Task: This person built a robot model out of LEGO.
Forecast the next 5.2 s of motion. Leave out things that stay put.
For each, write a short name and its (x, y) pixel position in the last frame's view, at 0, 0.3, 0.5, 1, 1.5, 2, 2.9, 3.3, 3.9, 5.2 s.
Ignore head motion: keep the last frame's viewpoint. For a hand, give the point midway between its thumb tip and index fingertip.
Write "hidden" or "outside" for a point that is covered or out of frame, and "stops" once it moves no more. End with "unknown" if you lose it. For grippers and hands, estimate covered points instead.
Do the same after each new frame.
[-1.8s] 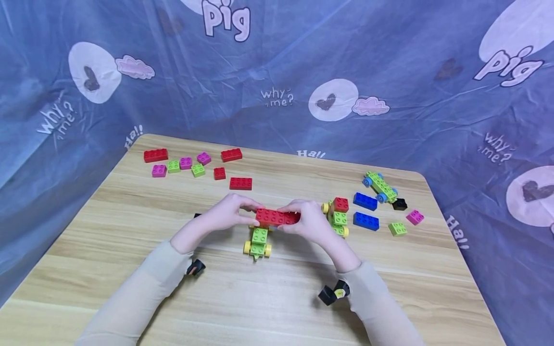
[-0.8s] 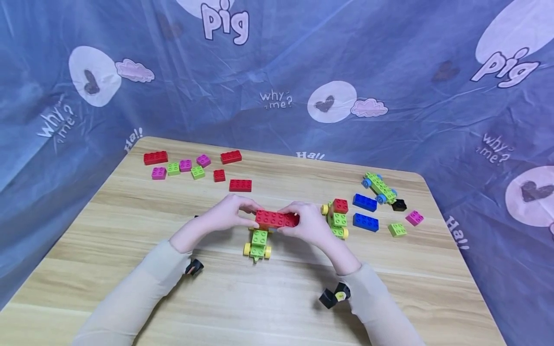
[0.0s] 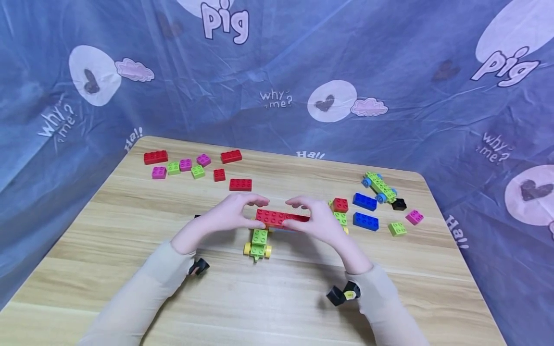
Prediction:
long red brick: (283, 219) (283, 219) (283, 219) (283, 219) (286, 221) (286, 221) (291, 211) stops
green brick car with yellow wheels: (340, 218) (340, 218) (340, 218) (340, 218) (340, 218) (339, 222) (317, 233) (307, 239) stops
left hand: (271, 215) (284, 210) (293, 208) (303, 213) (302, 223) (301, 226) (302, 216) (304, 214) (306, 217) (306, 219)
right hand: (290, 214) (313, 201) (329, 198) (349, 199) (347, 204) (347, 204) (325, 214) (315, 220) (312, 224) (313, 218)

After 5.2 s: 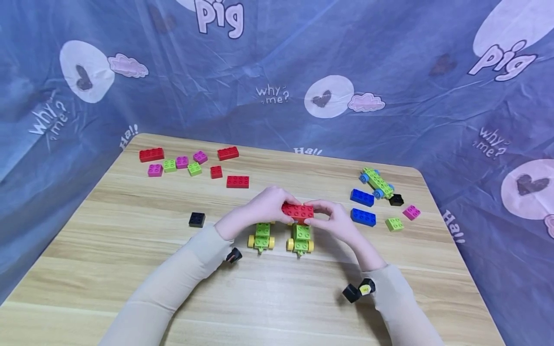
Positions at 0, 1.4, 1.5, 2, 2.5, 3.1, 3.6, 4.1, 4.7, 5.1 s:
left hand: (303, 216) (302, 216) (303, 216) (302, 216) (304, 214) (280, 194) (235, 185) (212, 199) (207, 217) (206, 223)
right hand: (310, 214) (309, 215) (310, 216) (309, 216) (309, 216) (296, 211) (287, 212) stops

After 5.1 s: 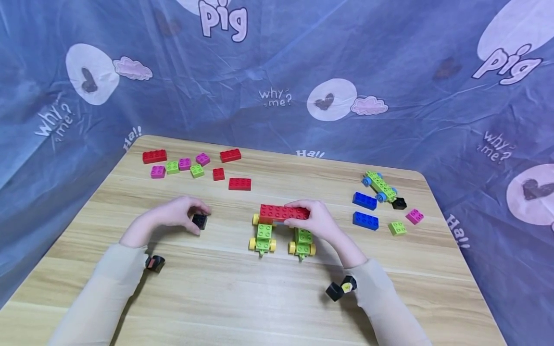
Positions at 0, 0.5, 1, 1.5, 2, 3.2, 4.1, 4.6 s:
small black square brick: (199, 221) (199, 221) (200, 220) (218, 205) (235, 199) (258, 206) stops
left hand: (208, 224) (207, 227) (207, 226) (227, 206) (244, 201) (269, 209) stops

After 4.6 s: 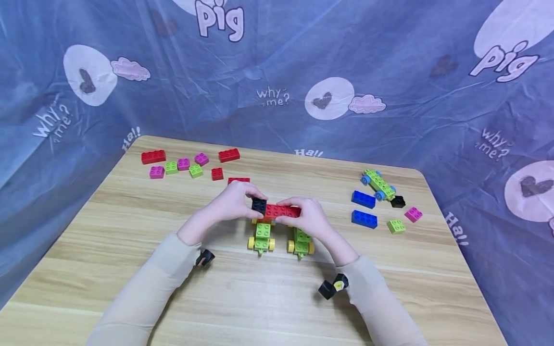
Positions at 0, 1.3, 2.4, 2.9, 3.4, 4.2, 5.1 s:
left hand: (269, 209) (269, 208) (292, 204) (306, 210) (303, 215) stops
right hand: (282, 213) (281, 213) (308, 205) (351, 201) (391, 196) (410, 198) (407, 201)

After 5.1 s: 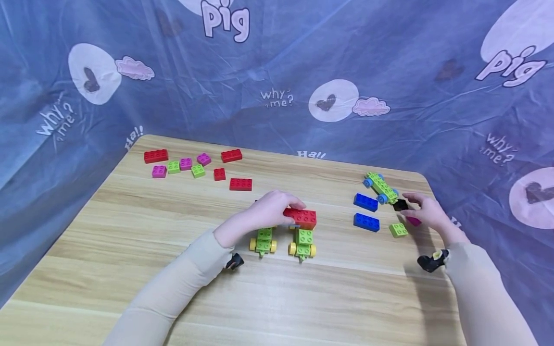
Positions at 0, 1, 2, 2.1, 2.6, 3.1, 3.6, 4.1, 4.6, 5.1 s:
small black square brick: (400, 205) (400, 204) (411, 187) (407, 186) (381, 176) (350, 183) (334, 198) (322, 210) (319, 213) (318, 213)
right hand: (410, 205) (407, 205) (419, 188) (415, 186) (388, 176) (356, 182) (337, 198) (324, 212) (321, 215) (319, 215)

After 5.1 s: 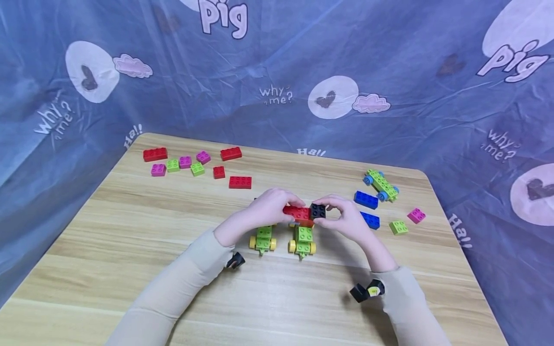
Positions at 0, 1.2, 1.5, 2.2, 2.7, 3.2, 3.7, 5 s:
left hand: (305, 214) (305, 214) (305, 215) (306, 215) (304, 214) (285, 191) (233, 164) (205, 164)

